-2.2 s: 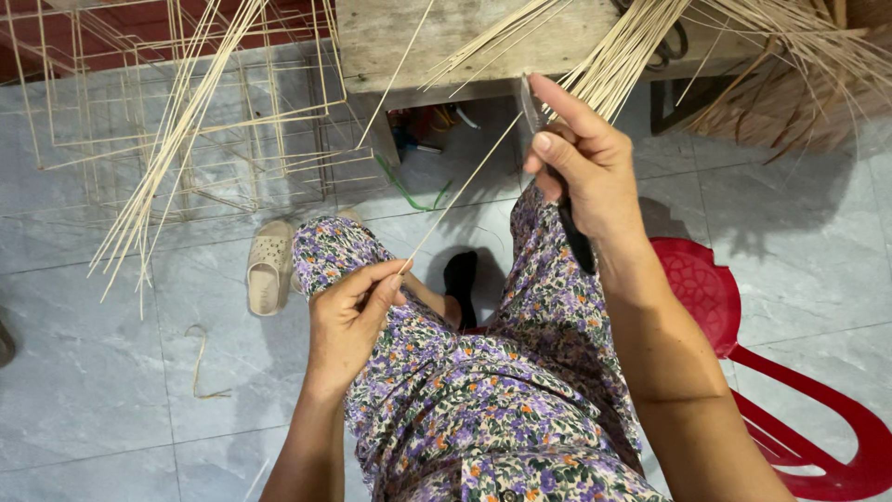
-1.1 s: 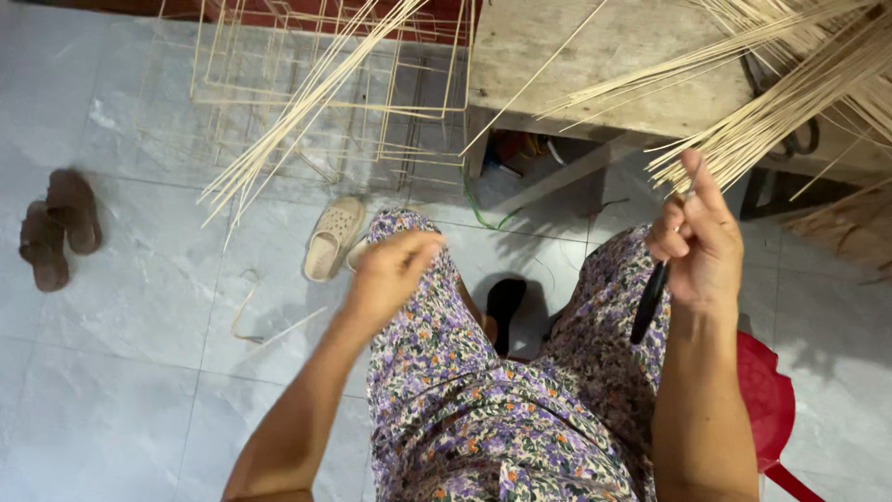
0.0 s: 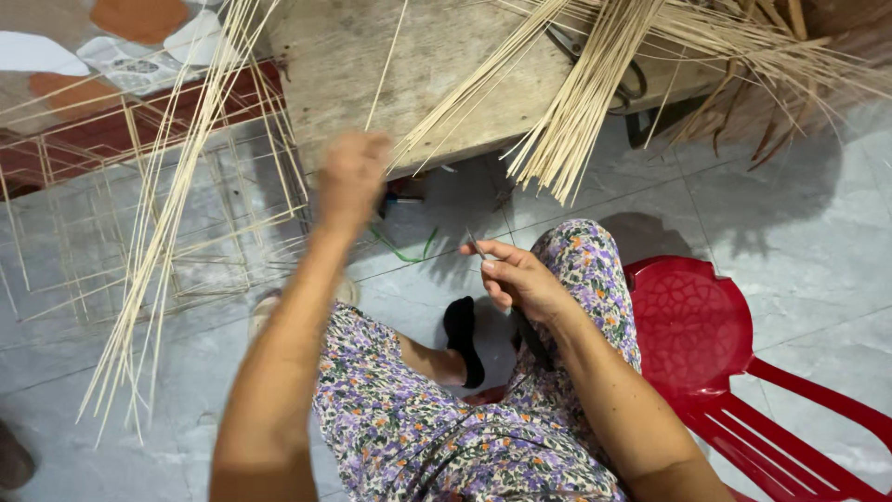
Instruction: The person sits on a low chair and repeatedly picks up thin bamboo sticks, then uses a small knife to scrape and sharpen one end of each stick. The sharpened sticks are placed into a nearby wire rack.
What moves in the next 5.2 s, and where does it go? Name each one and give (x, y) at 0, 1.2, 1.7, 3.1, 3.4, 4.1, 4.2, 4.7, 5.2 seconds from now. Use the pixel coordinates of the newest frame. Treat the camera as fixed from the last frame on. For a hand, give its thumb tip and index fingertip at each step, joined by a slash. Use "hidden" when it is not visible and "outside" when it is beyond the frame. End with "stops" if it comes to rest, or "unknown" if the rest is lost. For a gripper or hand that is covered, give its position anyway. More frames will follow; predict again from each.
small black-handled knife: (510, 300) (527, 289) (525, 290) (486, 310) (495, 309) (497, 300) (500, 298) (504, 295) (493, 295)
thin bamboo stick: hidden hidden (490, 77) (180, 290) (163, 262) hidden hidden hidden hidden
thin bamboo stick: hidden hidden hidden hidden hidden hidden hidden (473, 92) (440, 246)
left hand: (377, 152)/(384, 140) (434, 129)/(433, 123) (429, 113)/(423, 118) (165, 345)/(168, 343) (145, 327)/(146, 330) (334, 196)/(328, 185) (398, 183)/(392, 169) (421, 182)/(422, 169) (380, 362)/(386, 344)
right hand: (485, 264)/(464, 249) (519, 247)/(497, 236) (516, 246)/(496, 237) (461, 277)/(438, 258) (469, 272)/(447, 255) (481, 260)/(460, 247) (483, 260)/(463, 244) (491, 253)/(470, 237) (470, 263)/(447, 236)

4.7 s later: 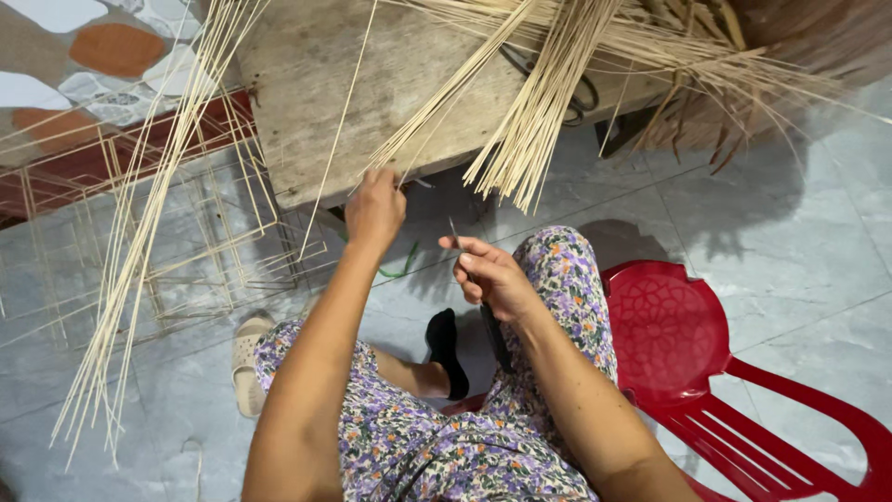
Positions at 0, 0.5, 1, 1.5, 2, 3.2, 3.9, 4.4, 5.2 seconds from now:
small black-handled knife: (479, 296) (467, 295) (450, 311) (462, 310) (461, 311) (464, 314) (467, 309) (465, 298) (466, 308)
thin bamboo stick: (443, 100) (416, 250) (126, 327) (131, 273) hidden hidden hidden hidden hidden
thin bamboo stick: hidden hidden hidden hidden hidden hidden (442, 72) (393, 141) (384, 311)
left hand: (398, 189)/(398, 176) (361, 366)/(366, 349) (132, 414)/(120, 398) (95, 375)/(90, 362) (157, 290)/(140, 279) (385, 140)/(380, 129) (379, 135)/(376, 134) (340, 232)/(340, 232) (247, 488)/(249, 481)
right hand: (465, 255)/(445, 240) (442, 264)/(421, 240) (425, 277)/(403, 259) (439, 273)/(422, 258) (437, 272)/(421, 259) (437, 271)/(424, 263) (444, 266)/(429, 256) (446, 259)/(429, 236) (442, 276)/(423, 251)

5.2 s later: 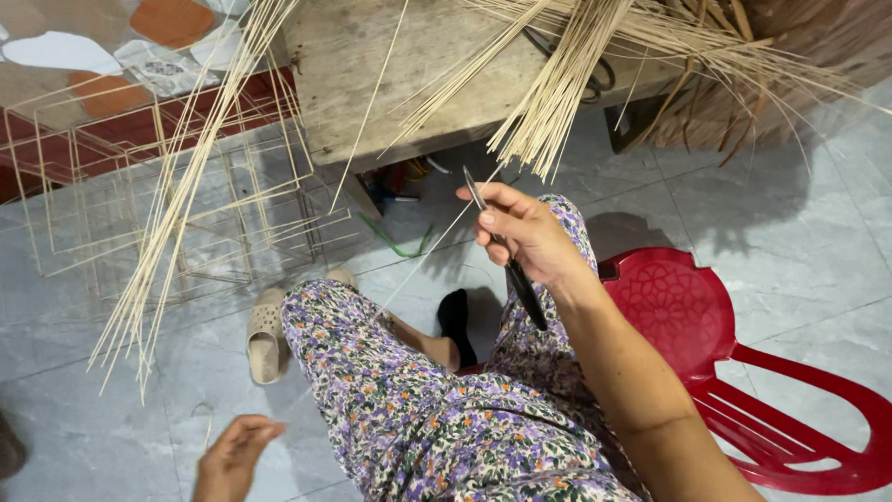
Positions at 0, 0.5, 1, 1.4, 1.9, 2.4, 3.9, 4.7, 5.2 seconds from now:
small black-handled knife: (505, 250) (465, 305) (508, 261) (559, 222) (513, 287) (493, 282) (484, 291) (481, 293) (478, 282)
thin bamboo stick: (410, 276) (448, 235) (455, 240) (448, 251) (416, 248) (422, 280) (412, 283) (412, 264) (425, 259)
left hand: (272, 430)/(273, 424) (407, 306)/(409, 280) (378, 331)/(389, 319) (365, 341)/(375, 328) (375, 311)/(385, 298) (398, 319)/(408, 308) (391, 312)/(400, 296) (395, 293)/(402, 277) (395, 301)/(401, 286)
right hand: (485, 216)/(467, 195) (436, 289)/(417, 259) (483, 240)/(467, 215) (542, 185)/(529, 163) (482, 268)/(464, 222) (468, 270)/(450, 235) (458, 279)/(438, 246) (453, 285)/(433, 238) (453, 271)/(437, 239)

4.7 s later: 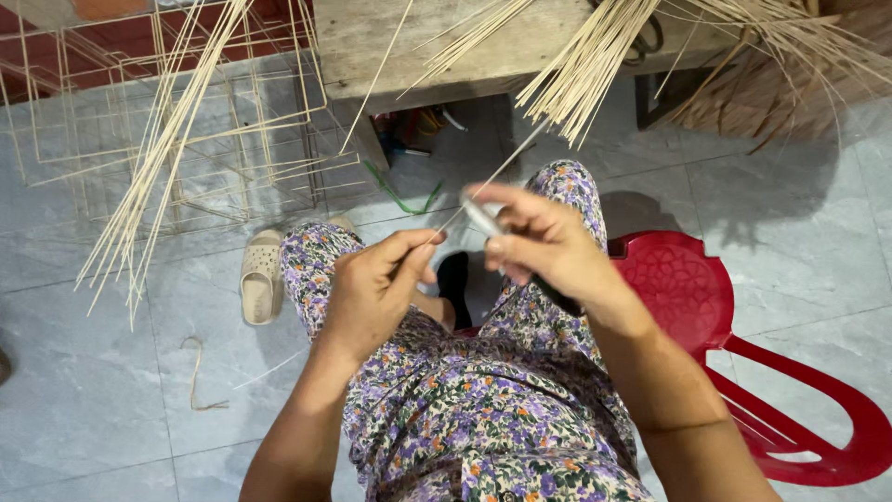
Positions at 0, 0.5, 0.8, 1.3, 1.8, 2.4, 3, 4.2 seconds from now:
small black-handled knife: (519, 257) (515, 245) (543, 221) (519, 235) (515, 246) (511, 251) stops
thin bamboo stick: (452, 219) (465, 215) (466, 214) (465, 211) (468, 214) (484, 199) (498, 185) (492, 186)
right hand: (490, 245)/(474, 195) (491, 231)/(475, 197) (518, 199)/(505, 165) (496, 220)/(484, 181) (493, 234)/(477, 197) (487, 232)/(472, 196) (489, 235)/(475, 199) (485, 237)/(468, 201)

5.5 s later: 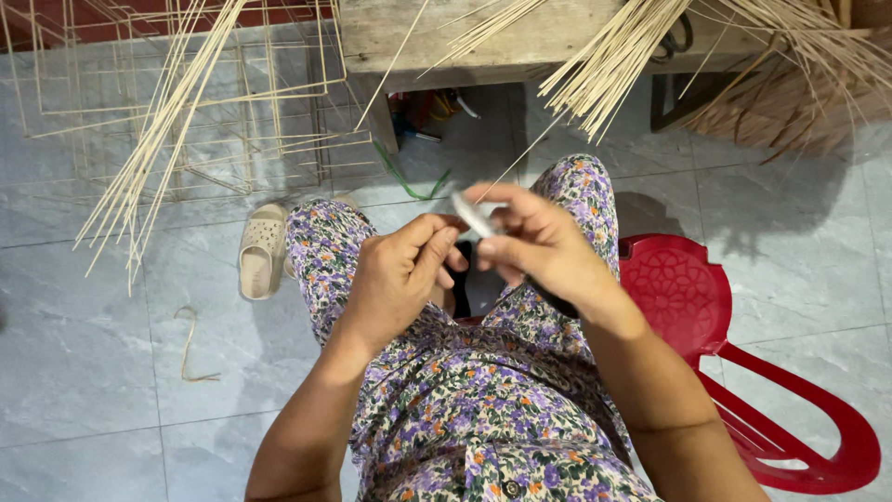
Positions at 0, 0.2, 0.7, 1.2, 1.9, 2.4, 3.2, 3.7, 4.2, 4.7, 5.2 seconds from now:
small black-handled knife: (514, 257) (524, 235) (525, 235) (551, 217) (529, 225) (557, 207) (554, 211) (562, 205) (553, 206) (565, 199) (617, 169)
thin bamboo stick: (513, 166) (520, 156) (519, 157) (529, 159) (533, 146) (541, 147) (516, 163) (513, 170) (492, 178) (470, 191) (458, 204)
left hand: (453, 234)/(463, 232) (448, 237)/(467, 241) (440, 243)/(458, 248) (423, 249)/(438, 253) (457, 222)/(465, 211) (396, 242)/(399, 231) (416, 234)/(422, 212) (439, 226)/(448, 217) (442, 220)/(451, 209) (423, 230)/(430, 218) (405, 244)/(414, 233)
right hand: (492, 241)/(475, 195) (492, 225)/(478, 191) (502, 214)/(491, 177) (534, 187)/(524, 153) (507, 204)/(499, 165) (534, 180)/(529, 145) (530, 185)/(526, 153) (540, 177)/(536, 141) (531, 182)/(530, 145) (550, 168)/(546, 129) (607, 123)/(608, 94)

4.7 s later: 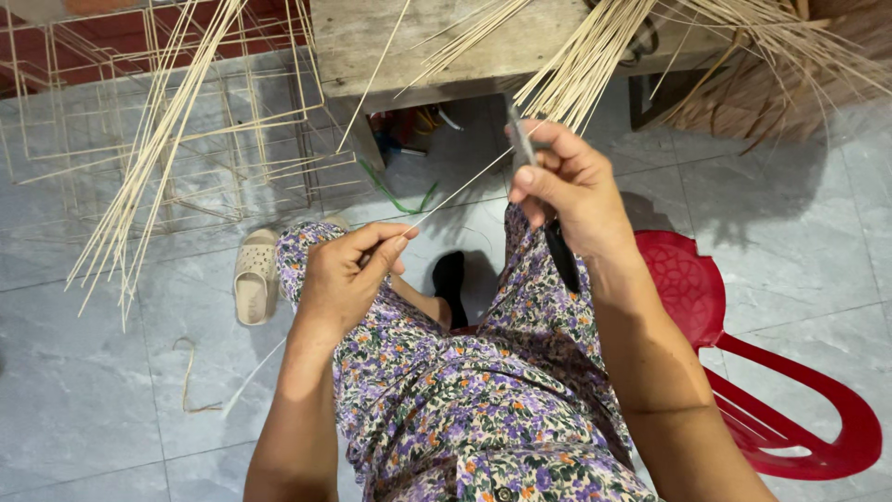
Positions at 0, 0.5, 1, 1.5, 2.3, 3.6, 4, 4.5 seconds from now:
small black-handled knife: (542, 199) (591, 167) (646, 133) (526, 226) (510, 225) (518, 222) (518, 222) (510, 221)
thin bamboo stick: (449, 198) (438, 212) (411, 220) (416, 231) (196, 87) hidden hidden hidden
thin bamboo stick: hidden hidden hidden hidden hidden (485, 13) outside (428, 109)
left hand: (405, 240)/(412, 227) (389, 255)/(397, 243) (367, 262)/(376, 251) (412, 241)/(419, 230) (219, 69)/(221, 61) (420, 53)/(412, 43) (423, 56)/(425, 52) (363, 204)/(371, 195)
right hand: (524, 171)/(519, 133) (577, 123)/(575, 95) (647, 66)/(648, 41) (500, 208)/(478, 166) (476, 193)/(460, 180) (488, 187)/(474, 177) (491, 186)/(476, 173) (490, 183)/(472, 165)

